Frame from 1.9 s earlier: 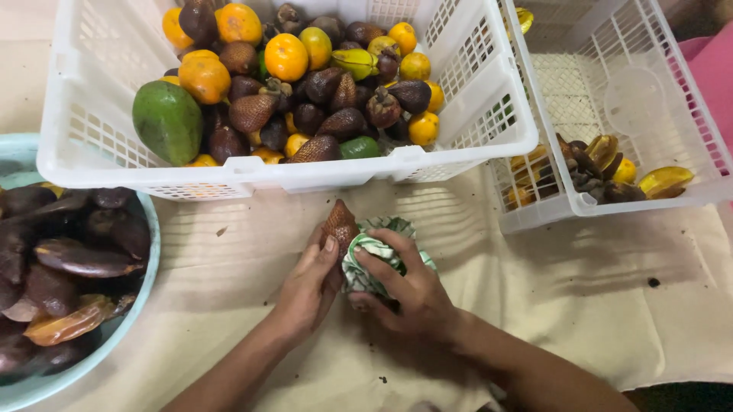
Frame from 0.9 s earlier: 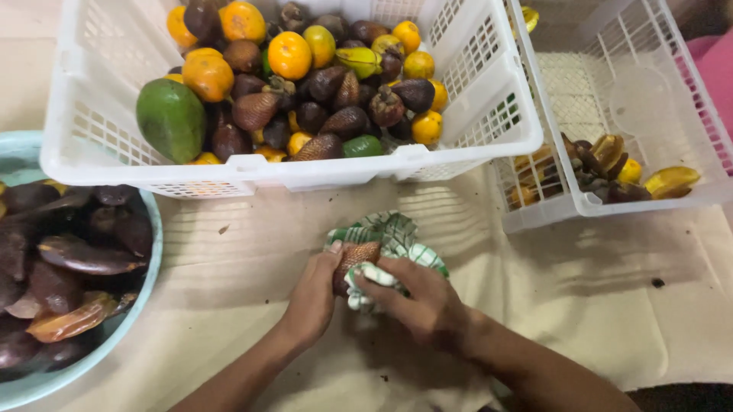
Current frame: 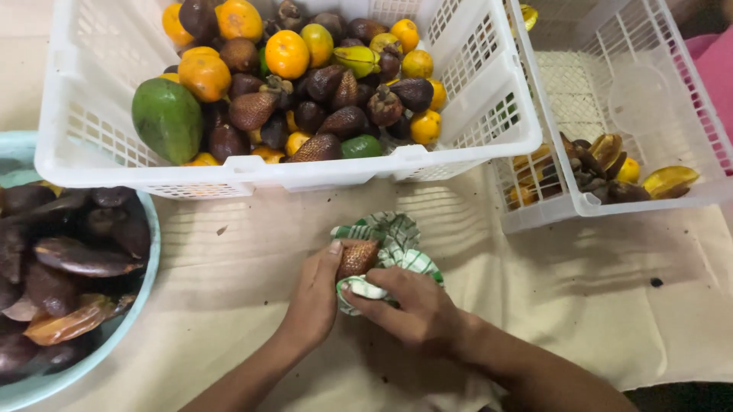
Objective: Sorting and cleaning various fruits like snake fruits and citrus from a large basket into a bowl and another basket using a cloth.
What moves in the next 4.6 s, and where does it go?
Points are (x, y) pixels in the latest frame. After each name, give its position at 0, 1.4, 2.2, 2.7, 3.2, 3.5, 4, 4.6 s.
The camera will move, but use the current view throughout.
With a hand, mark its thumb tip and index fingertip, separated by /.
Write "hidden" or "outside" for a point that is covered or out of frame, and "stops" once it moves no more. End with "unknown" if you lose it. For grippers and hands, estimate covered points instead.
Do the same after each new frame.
brown snake fruit: (356, 259) (355, 254) (352, 268) (354, 271) (345, 243) (342, 252) (353, 279) (343, 265)
left hand: (336, 241)/(373, 248) (340, 239)/(366, 237) (339, 234)/(369, 258) (340, 240)/(374, 257) (329, 238)/(362, 234) (338, 238)/(342, 233) (340, 240)/(376, 260) (324, 232)/(371, 237)
right hand: (367, 300)/(362, 281) (374, 296)/(365, 282) (390, 257)/(378, 234) (399, 248)/(392, 225) (348, 316)/(350, 263) (401, 265)/(388, 239) (394, 272)/(369, 245) (378, 291)/(366, 264)

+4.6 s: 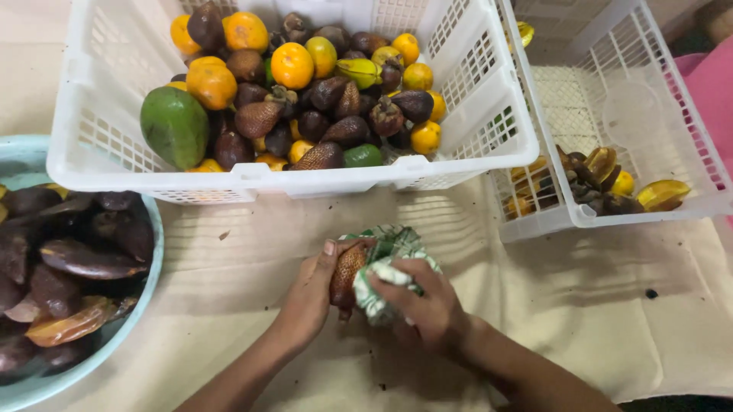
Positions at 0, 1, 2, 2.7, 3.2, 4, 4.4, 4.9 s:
brown snake fruit: (348, 275) (357, 267) (360, 268) (357, 287) (365, 264) (356, 276) (354, 283) (350, 275)
left hand: (331, 242)/(376, 248) (344, 251)/(374, 241) (351, 259)/(374, 243) (349, 255)/(379, 250) (358, 258)/(382, 243) (359, 257)/(374, 253) (344, 247)/(369, 254) (340, 245)/(369, 253)
right hand: (382, 301)/(371, 275) (363, 311)/(357, 302) (366, 311)/(367, 308) (386, 289)/(371, 268) (370, 308)/(354, 295) (399, 289)/(384, 268) (390, 286)/(375, 259) (389, 284)/(378, 261)

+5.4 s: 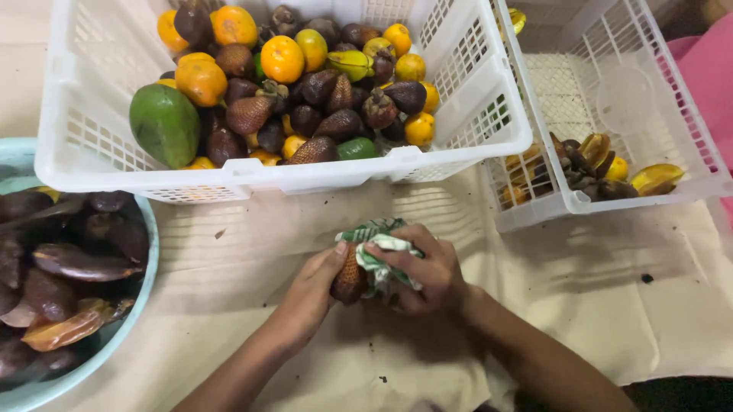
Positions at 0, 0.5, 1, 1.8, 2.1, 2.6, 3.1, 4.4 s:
brown snake fruit: (348, 276) (354, 281) (358, 282) (349, 259) (352, 261) (354, 259) (358, 257) (345, 251)
green and white checked cloth: (383, 254) (381, 253) (388, 257) (385, 256) (389, 259) (388, 259) (390, 258) (399, 250)
left hand: (344, 243)/(372, 248) (350, 248)/(376, 256) (351, 249)/(372, 271) (344, 251)/(367, 246) (343, 248)/(361, 248) (352, 246)/(373, 246) (349, 254)/(371, 243) (339, 248)/(335, 226)
right hand: (387, 273)/(369, 254) (393, 267)/(372, 243) (397, 270)/(375, 241) (379, 289)/(353, 273) (373, 305)/(368, 271) (381, 295)/(372, 270) (384, 298)/(381, 274) (411, 285)/(411, 249)

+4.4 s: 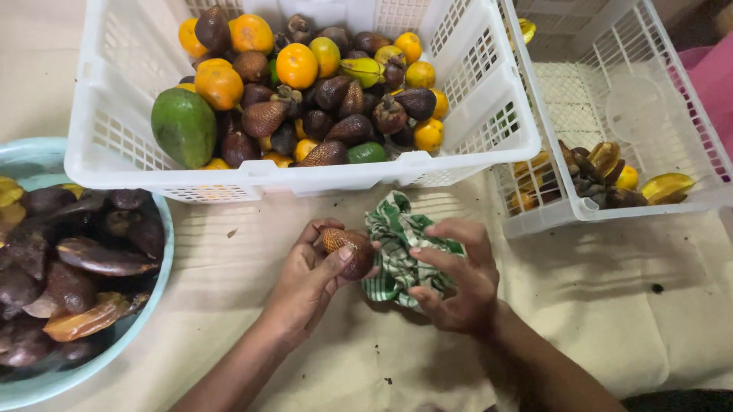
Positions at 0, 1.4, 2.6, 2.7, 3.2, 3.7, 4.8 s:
brown snake fruit: (349, 253) (351, 267) (379, 254) (378, 254) (351, 250) (374, 248) (377, 249)
green and white checked cloth: (402, 252) (388, 261) (377, 299) stops
left hand: (343, 250)/(339, 228) (345, 250)/(363, 247) (334, 285)/(344, 234) (335, 280)/(349, 231) (358, 273)/(342, 235) (339, 267)/(350, 243) (332, 266)/(347, 231)
right hand: (413, 287)/(414, 251) (394, 292)/(382, 272) (380, 264)/(400, 248) (385, 265)/(403, 256) (386, 271)/(381, 230) (380, 287)/(388, 221) (375, 283)/(384, 223)

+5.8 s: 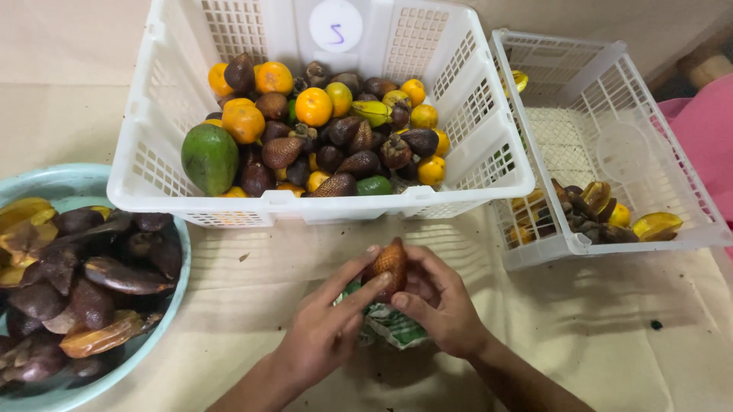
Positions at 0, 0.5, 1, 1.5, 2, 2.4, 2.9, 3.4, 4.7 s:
brown snake fruit: (387, 270) (380, 275) (378, 263) (397, 287) (385, 277) stops
left hand: (352, 303)/(382, 275) (381, 304)/(366, 259) (371, 298)/(360, 266) (371, 319)/(384, 317) (391, 308)/(368, 268) (383, 312)/(367, 254) (370, 301)/(376, 269) (369, 291)/(365, 255) (381, 303)/(371, 261)
right hand: (396, 297)/(390, 253) (388, 293)/(390, 269) (394, 295)/(389, 285) (383, 297)/(381, 263) (392, 307)/(382, 252) (401, 304)/(394, 257) (388, 305)/(387, 261) (387, 295)/(383, 266) (388, 291)/(384, 255)

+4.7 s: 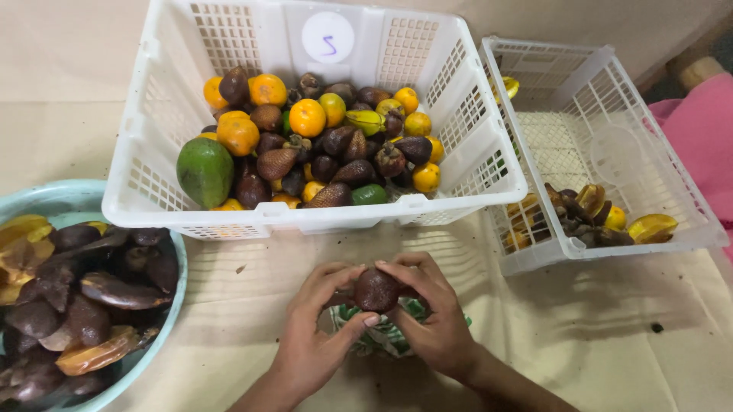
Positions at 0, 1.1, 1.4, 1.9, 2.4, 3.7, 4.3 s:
brown snake fruit: (376, 290) (370, 284) (366, 285) (373, 283) (381, 273) (370, 287) (385, 295)
left hand: (376, 311)/(366, 270) (374, 305)/(365, 268) (371, 302)/(363, 268) (360, 299)/(367, 284) (361, 303)/(357, 257) (374, 307)/(364, 267) (368, 318)/(382, 307)
right hand: (384, 299)/(378, 264) (375, 312)/(384, 271) (371, 315)/(376, 263) (399, 304)/(375, 259) (391, 297)/(389, 250) (372, 319)/(374, 259) (398, 309)/(372, 263)

